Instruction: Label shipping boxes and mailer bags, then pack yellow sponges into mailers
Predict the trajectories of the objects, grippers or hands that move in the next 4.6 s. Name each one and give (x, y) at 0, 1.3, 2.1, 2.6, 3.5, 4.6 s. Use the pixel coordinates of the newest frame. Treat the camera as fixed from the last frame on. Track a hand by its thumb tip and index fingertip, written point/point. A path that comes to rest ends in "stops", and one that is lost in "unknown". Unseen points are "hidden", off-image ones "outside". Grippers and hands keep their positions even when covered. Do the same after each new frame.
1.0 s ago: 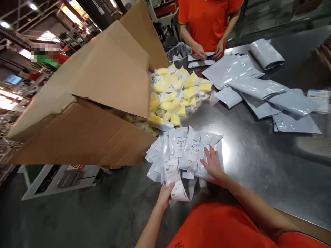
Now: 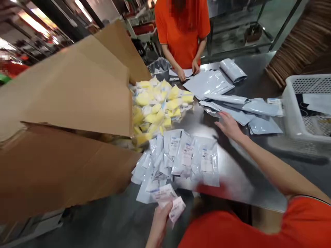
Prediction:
strip of shipping labels: (170, 202) (216, 199) (197, 189) (198, 193) (198, 202) (198, 198)
small grey mailer bag: (212, 112) (217, 160) (217, 160) (217, 160) hidden hidden
grey mailer bag: (235, 116) (235, 116) (235, 116) (230, 116) (209, 159) (209, 159)
white shipping label: hidden (223, 170) (217, 163) (213, 159) hidden hidden
left hand: (175, 200)/(177, 199) (214, 203)/(211, 201) (201, 201)/(199, 200) unknown
right hand: (217, 125)/(217, 117) (231, 161)/(230, 162) (204, 156)/(205, 146) (223, 121)/(219, 120) (196, 200)/(192, 184) (205, 198)/(201, 190)

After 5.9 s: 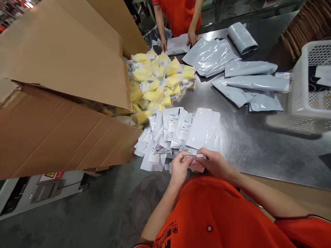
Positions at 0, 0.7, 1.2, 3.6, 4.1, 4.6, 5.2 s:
strip of shipping labels: (195, 162) (200, 166) (200, 165) hidden (187, 183) (175, 165) (181, 158)
white shipping label: hidden hidden (212, 136) (207, 130) stops
left hand: (193, 157)/(192, 157) (198, 162)/(197, 161) (199, 171)/(198, 168) (221, 166)/(217, 157) (189, 172)/(188, 172) (181, 177)/(184, 174) (188, 173)/(193, 173)
right hand: (197, 158)/(199, 160) (200, 154)/(202, 159) (216, 128)/(215, 127) unknown

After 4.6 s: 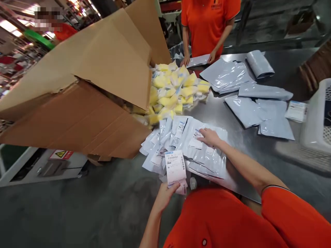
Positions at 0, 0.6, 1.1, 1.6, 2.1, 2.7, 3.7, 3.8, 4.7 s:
strip of shipping labels: (176, 169) (184, 164) (189, 175) (190, 171) (182, 173) (180, 167) (175, 155) (174, 154) (170, 175)
grey mailer bag: (244, 111) (244, 111) (244, 111) (241, 110) (192, 137) (197, 135) (188, 144) (188, 144) hidden
grey mailer bag: hidden hidden hidden (260, 116) (260, 116) (260, 116) (262, 115) (254, 117) (216, 149)
left hand: (180, 183)/(182, 180) (187, 179)/(192, 181) (189, 161)/(187, 165) (188, 165)/(188, 169) (180, 169)/(180, 174) (180, 173)/(181, 175) unknown
right hand: (199, 137)/(201, 131) (187, 148)/(184, 137) (205, 140)/(205, 137) (236, 117)/(236, 118) (179, 166)/(179, 164) (200, 129)/(204, 121) (256, 119)/(252, 115) (252, 119)/(248, 117) (173, 161)/(170, 155)

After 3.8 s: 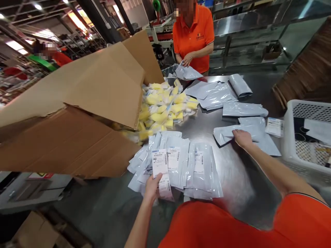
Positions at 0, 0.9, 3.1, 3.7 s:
strip of shipping labels: (162, 172) (152, 198) (166, 186) (157, 198)
grey mailer bag: (235, 134) (201, 167) stops
grey mailer bag: (263, 141) (263, 141) (207, 125) (167, 155)
left hand: (163, 173)/(162, 175) (153, 206)/(158, 204) (163, 191)/(162, 186) (154, 212)/(159, 194)
right hand: (235, 135)/(232, 133) (156, 182)/(154, 176) (215, 140)/(213, 131) (153, 188)/(156, 185)

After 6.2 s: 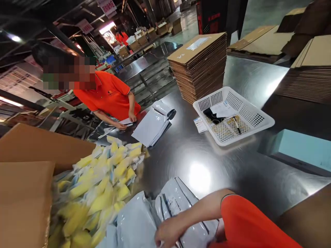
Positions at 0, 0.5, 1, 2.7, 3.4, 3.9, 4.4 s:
grey mailer bag: hidden hidden hidden (139, 112) (139, 112) (158, 130) (122, 192)

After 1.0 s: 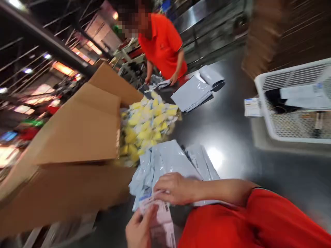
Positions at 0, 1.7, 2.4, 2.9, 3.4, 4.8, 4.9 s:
strip of shipping labels: (158, 219) hidden hidden hidden hidden (163, 214) (163, 217)
grey mailer bag: hidden (200, 60) (200, 60) (205, 92) (168, 128) (165, 163) (165, 163)
right hand: (152, 201)/(154, 200) (179, 149)/(178, 141) (227, 111)/(230, 104) (213, 106)/(219, 101) (181, 138)/(181, 136) (150, 163)/(151, 160) (151, 159)/(152, 155)

